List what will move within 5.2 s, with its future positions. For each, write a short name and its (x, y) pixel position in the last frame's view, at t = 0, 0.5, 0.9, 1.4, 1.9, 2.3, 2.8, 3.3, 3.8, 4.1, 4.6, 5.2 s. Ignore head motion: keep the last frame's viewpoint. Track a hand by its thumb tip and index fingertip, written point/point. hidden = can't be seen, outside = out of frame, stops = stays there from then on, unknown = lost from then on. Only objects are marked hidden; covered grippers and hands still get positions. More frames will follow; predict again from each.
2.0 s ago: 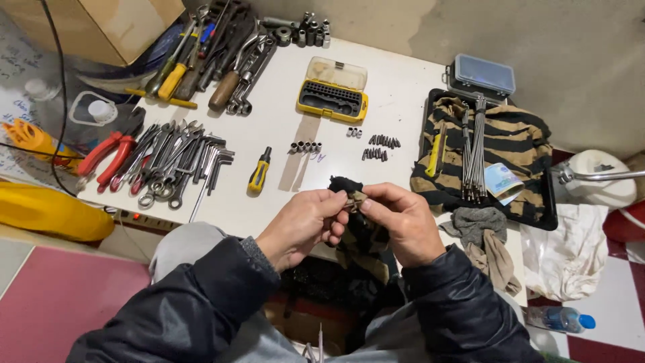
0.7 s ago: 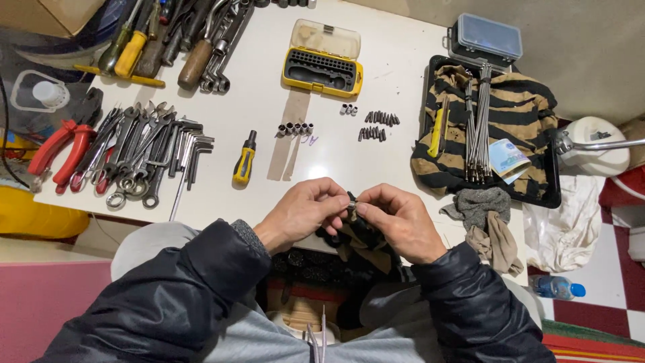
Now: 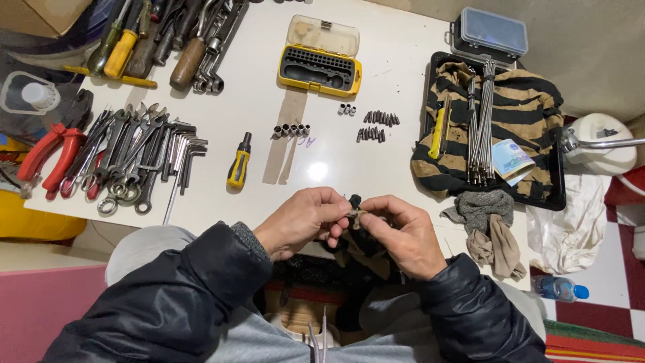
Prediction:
left hand: (349, 205)/(349, 212) (355, 215)/(356, 215) (354, 210)/(355, 210) (353, 212)/(355, 211) (354, 213)/(346, 226) (354, 213)/(353, 223) (355, 217)/(352, 220) (347, 196)/(350, 200) (354, 213)/(355, 213) (353, 215)/(351, 219) (360, 213)/(361, 200) (351, 206)/(352, 187)
right hand: (363, 218)/(359, 211) (363, 223)/(363, 208) (370, 219)/(365, 214) (360, 221)/(357, 214) (365, 226)/(363, 224) (364, 222)/(362, 220) (365, 222)/(360, 220) (372, 209)/(370, 199) (364, 214)/(361, 207) (358, 224)/(358, 214) (366, 210)/(367, 202) (368, 210)/(364, 191)

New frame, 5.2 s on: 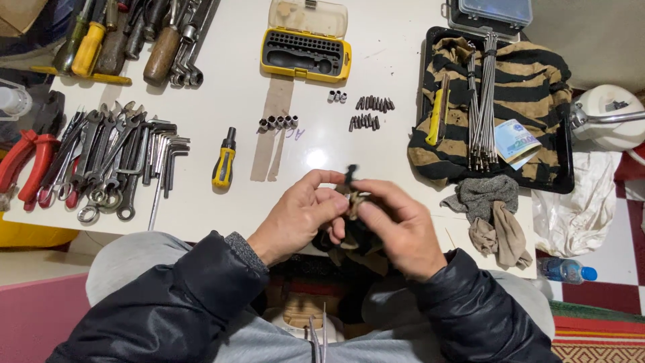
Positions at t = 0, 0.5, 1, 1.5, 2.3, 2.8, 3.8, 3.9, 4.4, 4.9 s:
small metal socket: (348, 199) (351, 213) (343, 200) (348, 207) (346, 215) (346, 212) (340, 203) stops
left hand: (344, 203)/(345, 182) (348, 210)/(344, 202) (339, 195)/(344, 195) (344, 199)/(346, 203) (342, 208)/(344, 211) (339, 213)/(343, 230) (338, 192)/(339, 213) (335, 196)/(337, 213) (348, 199)/(346, 220) (343, 193)/(342, 216)
right hand: (361, 207)/(357, 186) (357, 211)/(351, 203) (360, 207)/(361, 194) (356, 210)/(354, 203) (354, 217)/(351, 205) (354, 222)/(347, 219) (365, 205)/(363, 190) (344, 219)/(340, 202) (351, 218)/(353, 207) (356, 212)/(361, 195)

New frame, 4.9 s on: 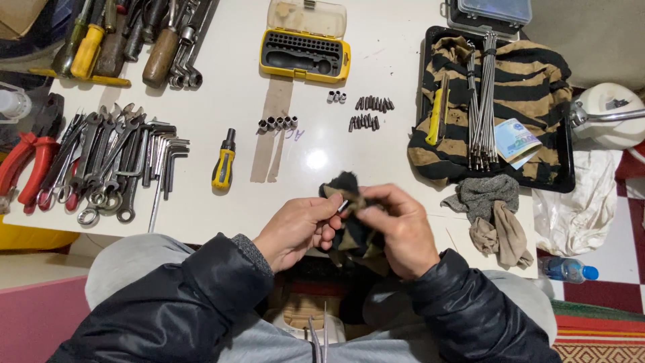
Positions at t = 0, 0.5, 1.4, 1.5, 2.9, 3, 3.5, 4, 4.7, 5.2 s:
small metal socket: (343, 206) (346, 210) (346, 208) (342, 220) (348, 207) (349, 207) (352, 207) (352, 208) (346, 208) (345, 209)
left hand: (342, 193)/(342, 217) (348, 202)/(346, 220) (345, 202)/(350, 221) (346, 206)/(348, 222) (350, 204)/(354, 207) (350, 209)/(353, 211) (349, 205)/(354, 210) (347, 207)/(354, 209) (342, 200)/(347, 203) (342, 205)/(347, 205)
right hand: (356, 213)/(360, 195) (359, 206)/(362, 191) (362, 206)/(364, 191) (342, 220)/(342, 206) (357, 208)/(356, 195) (356, 211)/(352, 200) (362, 203)/(359, 191) (366, 197)/(366, 184) (353, 214)/(355, 200) (357, 214)/(357, 207)

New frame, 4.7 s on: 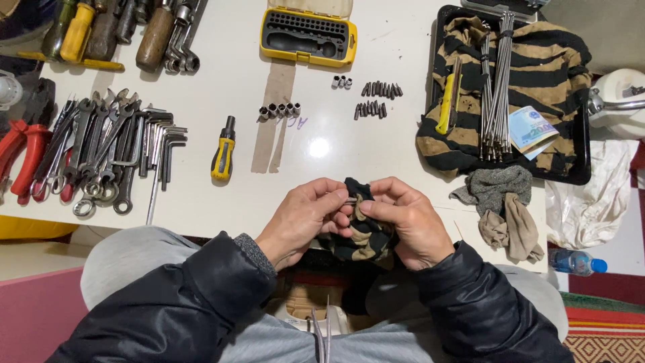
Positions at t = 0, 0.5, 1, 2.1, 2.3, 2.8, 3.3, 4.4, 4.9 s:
left hand: (346, 192)/(351, 195) (346, 196)/(352, 197) (348, 201)/(353, 209) (348, 213)/(349, 233) (351, 193)/(353, 215) (350, 191)/(354, 211) (355, 193)/(351, 219) (358, 206)/(357, 222) (355, 193)/(356, 211)
right hand: (358, 206)/(361, 192) (363, 206)/(362, 198) (360, 216)/(359, 207) (362, 219)/(354, 212) (378, 193)/(376, 181) (376, 193)/(371, 184) (357, 211)/(357, 191) (367, 201)/(365, 194) (367, 198)/(362, 192)

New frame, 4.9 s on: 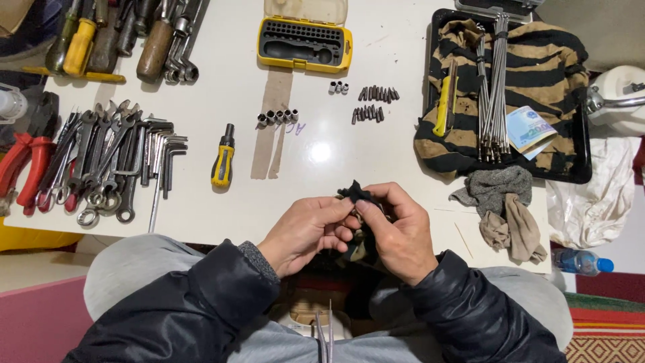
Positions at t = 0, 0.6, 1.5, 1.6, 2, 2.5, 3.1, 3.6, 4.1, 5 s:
black and tan striped rag: (361, 230) (360, 238) (368, 216) (370, 209) (348, 223) (371, 212) stops
left hand: (353, 198)/(355, 216) (351, 205)/(348, 217) (337, 191)/(342, 195) (340, 192)/(343, 195) (330, 187)/(341, 183) (340, 187)/(343, 184) (343, 188)/(343, 187) (344, 200)/(346, 200) (349, 199)/(352, 196) (351, 199)/(358, 194)
right hand: (365, 202)/(360, 196) (353, 207)/(347, 206) (389, 175)/(389, 171) (393, 176)/(395, 169) (345, 208)/(352, 183) (386, 182)/(385, 174) (371, 190)/(374, 180) (378, 193)/(384, 176) (379, 194)/(382, 180) (377, 188)/(380, 179)

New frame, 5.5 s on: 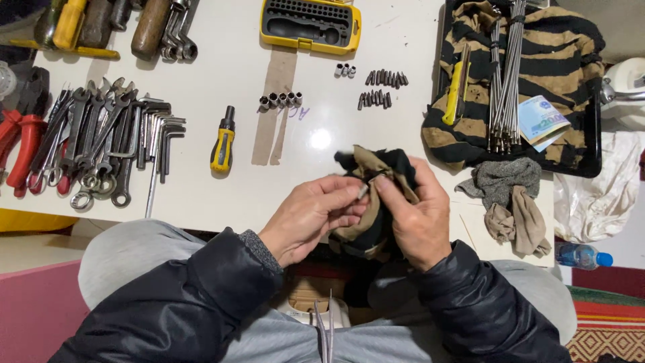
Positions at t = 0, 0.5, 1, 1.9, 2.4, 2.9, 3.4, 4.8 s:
right hand: (382, 176)/(386, 165) (364, 191)/(372, 163) (369, 189)/(375, 181) (365, 196)/(368, 189) (372, 185)/(375, 179) (376, 183)/(380, 175) stops

